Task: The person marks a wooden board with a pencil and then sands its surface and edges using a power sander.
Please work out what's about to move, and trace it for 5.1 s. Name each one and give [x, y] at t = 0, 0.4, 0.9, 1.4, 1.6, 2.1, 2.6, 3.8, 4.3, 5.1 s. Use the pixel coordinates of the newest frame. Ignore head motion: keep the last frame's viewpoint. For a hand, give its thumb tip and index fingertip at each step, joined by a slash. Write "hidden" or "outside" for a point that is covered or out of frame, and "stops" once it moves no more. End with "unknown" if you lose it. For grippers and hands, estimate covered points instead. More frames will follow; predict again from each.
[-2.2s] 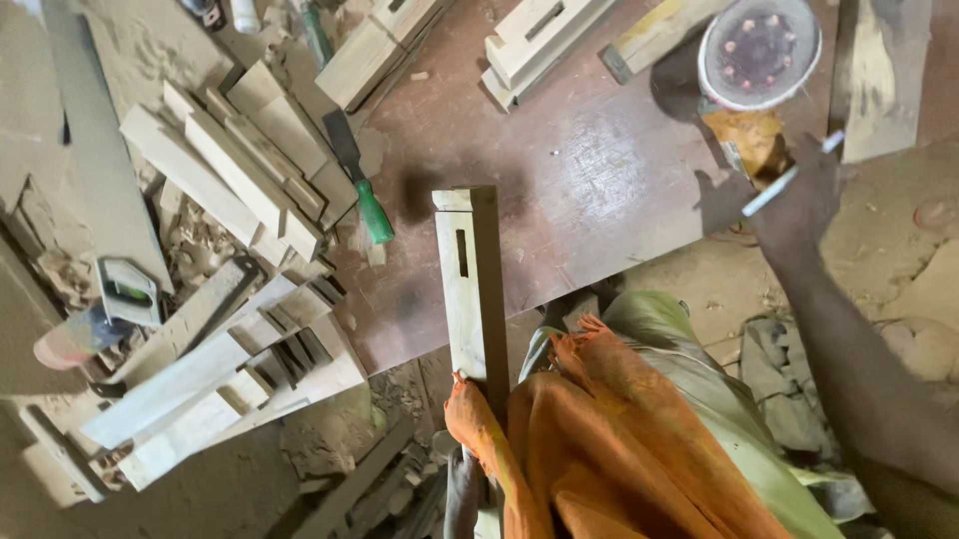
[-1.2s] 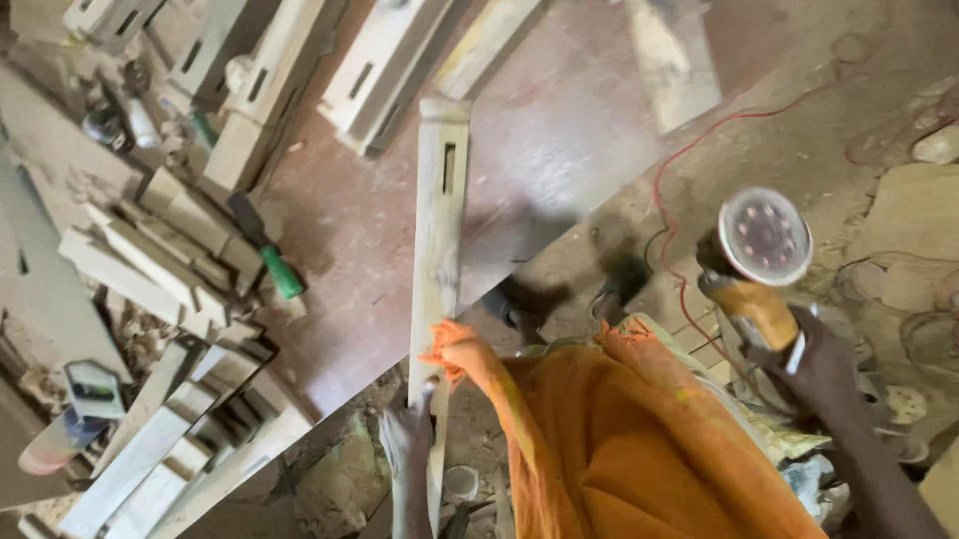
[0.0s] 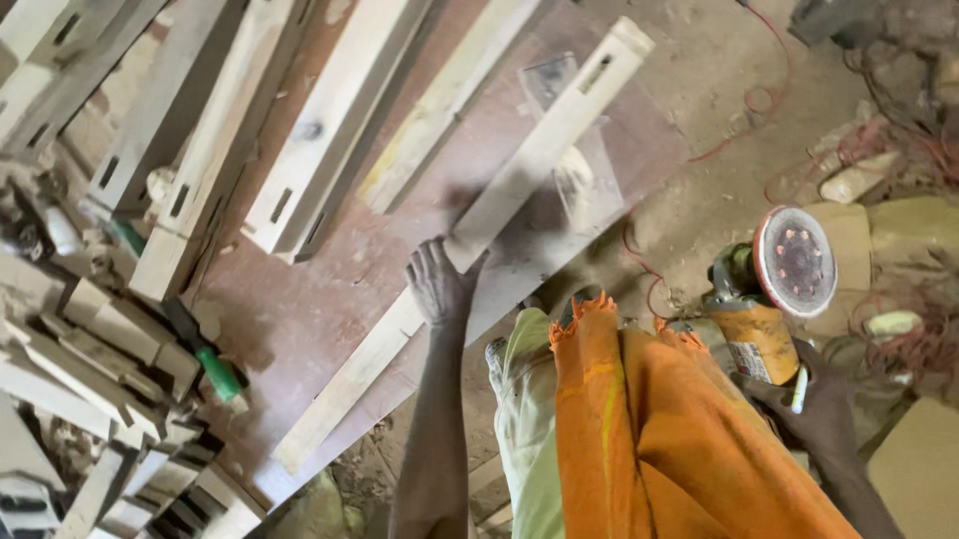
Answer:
orange power sander: [761, 307] [721, 255] [725, 217] [760, 174] [724, 175] [571, 240] [277, 352] [252, 368] stops
light blue pencil: [800, 389] [780, 320] [783, 260] [835, 206] [803, 197] [658, 231] [371, 313] [539, 348] [643, 341] [691, 377]
long pale board with slots: [462, 250] [482, 248] [503, 221] [466, 285] stops
long yellowish board with slots: [472, 75] [472, 75] [472, 75] [472, 75] [472, 75] [472, 75] [472, 75] [472, 75] [496, 50] [484, 72]
left hand: [488, 252]/[437, 240] [489, 279]/[450, 261] [457, 283]/[423, 273] [537, 337]/[508, 328] [552, 372]/[517, 366] [508, 416]/[478, 423] [361, 493]/[347, 495] [326, 340]/[312, 330] [400, 227]/[356, 192] [447, 195]/[435, 172]
right hand: [747, 385]/[779, 342] [728, 332]/[753, 275] [736, 279]/[753, 225] [792, 241]/[795, 184] [768, 233]/[759, 177] [632, 268]/[608, 209] [363, 350]/[347, 308] [506, 341]/[512, 318] [619, 328]/[619, 314] [671, 360]/[671, 349]

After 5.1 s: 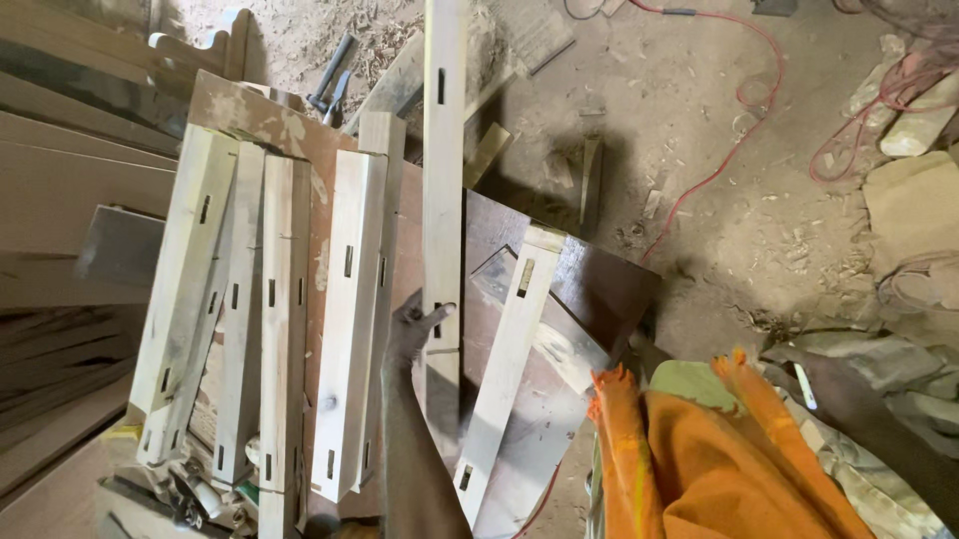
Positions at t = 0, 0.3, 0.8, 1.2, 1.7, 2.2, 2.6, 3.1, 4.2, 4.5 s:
light blue pencil: [805, 386] [812, 394] [815, 395] [833, 359] [838, 346] [875, 300] [894, 236] [795, 82] [400, 260] [399, 259]
long yellowish board with slots: [444, 172] [441, 184] [429, 188] [471, 207] [452, 210] [459, 171] [465, 129] [464, 104] stops
left hand: [449, 309]/[436, 286] [448, 298]/[408, 277] [450, 267]/[415, 246] [455, 311]/[429, 274] [451, 281]/[417, 262] [447, 228]/[399, 214] [428, 266]/[363, 275] [417, 316]/[371, 342] [420, 334]/[379, 355] [419, 334]/[379, 354]
right hand: [768, 373]/[769, 355] [770, 379]/[776, 368] [784, 378]/[787, 380] [797, 337]/[789, 359] [793, 330]/[802, 356] [728, 255]/[729, 274] [702, 198]/[708, 219] [750, 95]/[755, 103] [407, 287]/[406, 283] [407, 286]/[404, 282]

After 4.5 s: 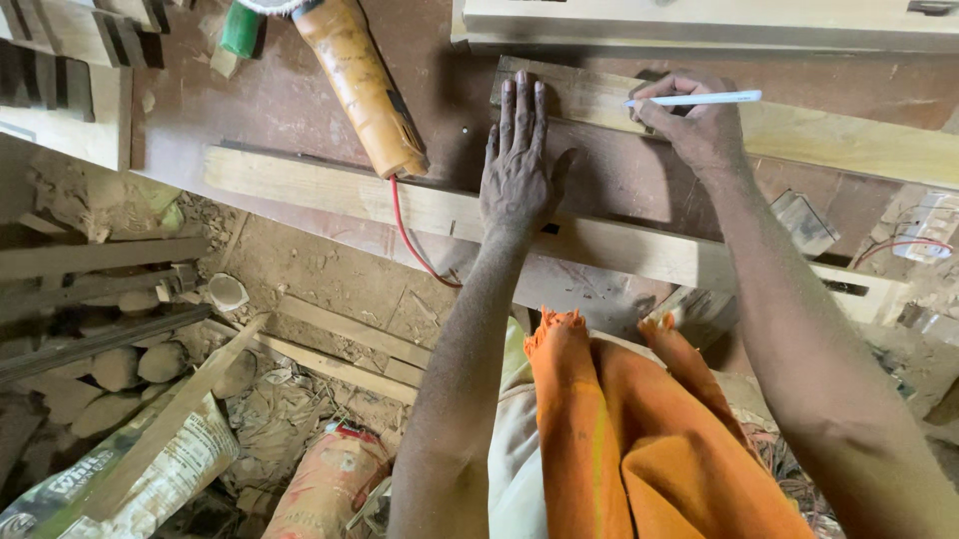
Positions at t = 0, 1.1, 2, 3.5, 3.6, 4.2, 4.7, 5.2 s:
light blue pencil: [695, 99] [703, 98] [819, 133] [631, 173] [604, 170] outside outside outside
left hand: [579, 148]/[535, 81] [573, 141]/[537, 78] [578, 132]/[541, 71] [531, 121]/[519, 92] [500, 147]/[505, 132] outside outside [273, 178]/[264, 152]
right hand: [639, 111]/[642, 104] [643, 110]/[648, 105] [754, 150]/[752, 159] [600, 204]/[620, 204] [573, 202]/[592, 206] [312, 214]/[339, 190] [387, 311]/[413, 304] [406, 308]/[435, 299]

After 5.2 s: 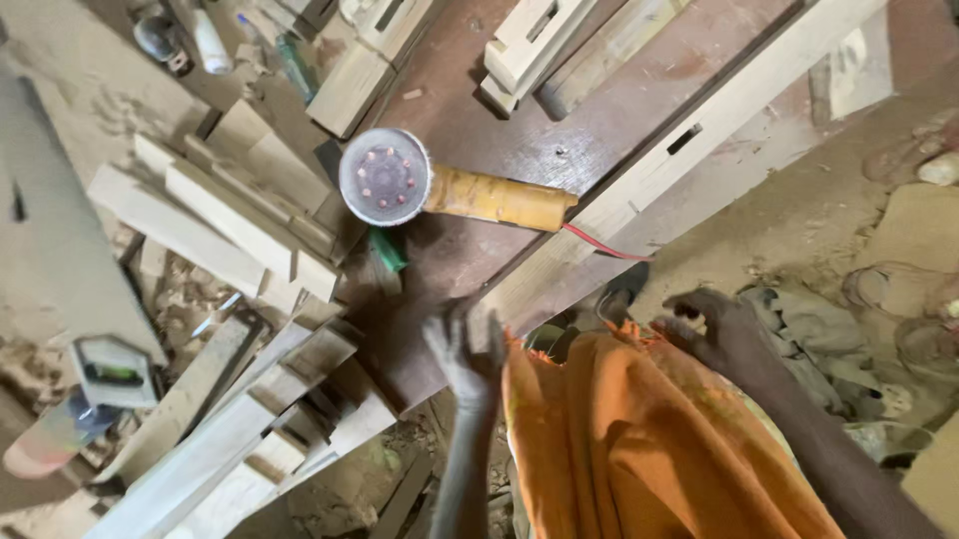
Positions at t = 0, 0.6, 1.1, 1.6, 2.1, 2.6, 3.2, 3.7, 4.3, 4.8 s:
orange power sander: [454, 190] [437, 200] [496, 180] [797, 337] outside outside outside outside outside outside
long pale board with slots: [704, 123] [704, 123] [704, 123] [704, 123] [704, 123] [704, 123] [704, 123] [704, 123] [720, 111] [744, 127]
left hand: [491, 307]/[478, 292] [482, 450]/[471, 436] [507, 382]/[496, 364] [825, 362]/[808, 325] outside outside outside outside [560, 287]/[501, 259] [559, 288]/[511, 267]
right hand: [658, 325]/[669, 302] [479, 242]/[470, 183] [535, 237]/[540, 176] [753, 386]/[800, 351] outside outside outside outside outside outside

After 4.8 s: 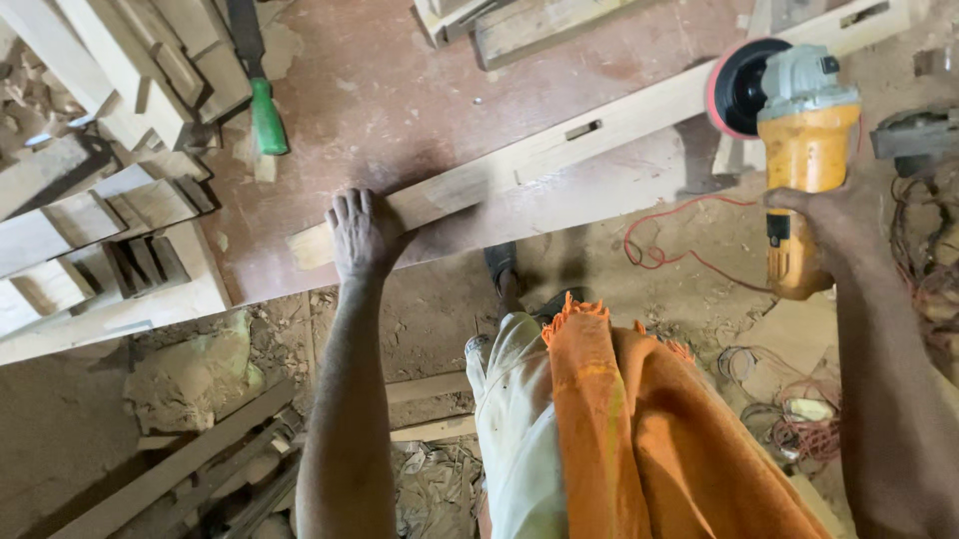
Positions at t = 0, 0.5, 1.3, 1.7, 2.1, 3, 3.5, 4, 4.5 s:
orange power sander: [799, 153] [691, 172] [578, 197] [553, 205] [518, 218] [660, 169] [791, 139] [768, 135] [617, 161]
right hand: [769, 198]/[791, 174] [678, 225]/[691, 191] [588, 263]/[603, 223] [562, 265]/[583, 222] [530, 278]/[546, 229] [652, 228]/[665, 194] [770, 194]/[790, 172] [745, 189]/[762, 163] [618, 229]/[634, 189]

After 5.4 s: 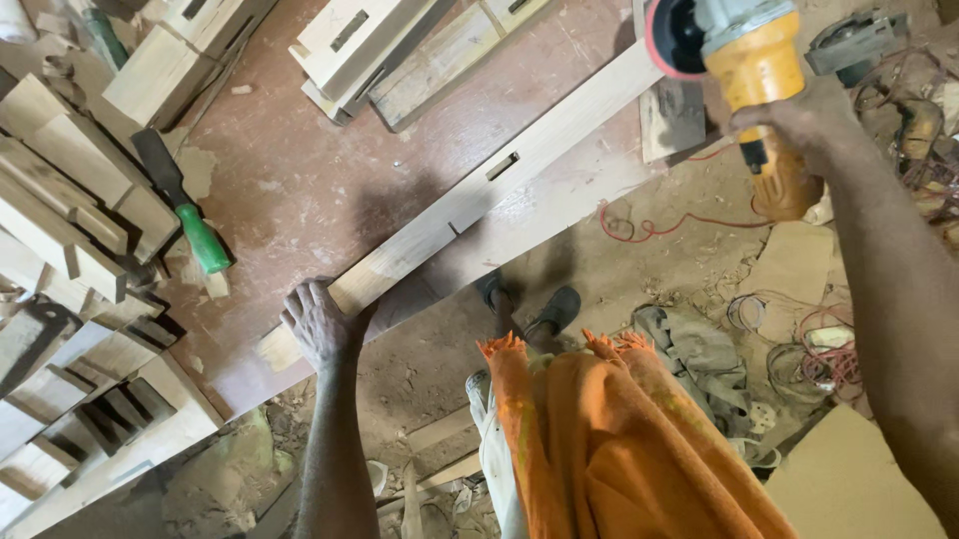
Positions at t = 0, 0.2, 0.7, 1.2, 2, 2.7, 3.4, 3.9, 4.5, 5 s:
orange power sander: [749, 78] [755, 78] [668, 125] [590, 169] [655, 101] [743, 19] [660, 103] [644, 135] [820, 36] [838, 20]
long pale board with slots: [536, 142] [535, 142] [526, 136] [518, 138] [503, 153] [513, 156] [522, 158] [526, 153] [537, 150] [540, 149]
left hand: [377, 303]/[323, 281] [376, 303]/[324, 282] [372, 301]/[324, 280] [372, 297]/[320, 279] [407, 278]/[358, 254] [410, 286]/[357, 261] [419, 282]/[367, 255] [419, 281]/[369, 249] stops
right hand: [735, 125]/[761, 96] [739, 127]/[759, 102] [670, 187]/[679, 155] [596, 234]/[606, 192] [646, 171]/[665, 142] [740, 88]/[753, 61] [679, 168]/[688, 126] [673, 200]/[678, 149] [814, 100]/[851, 77] [828, 88]/[850, 71]

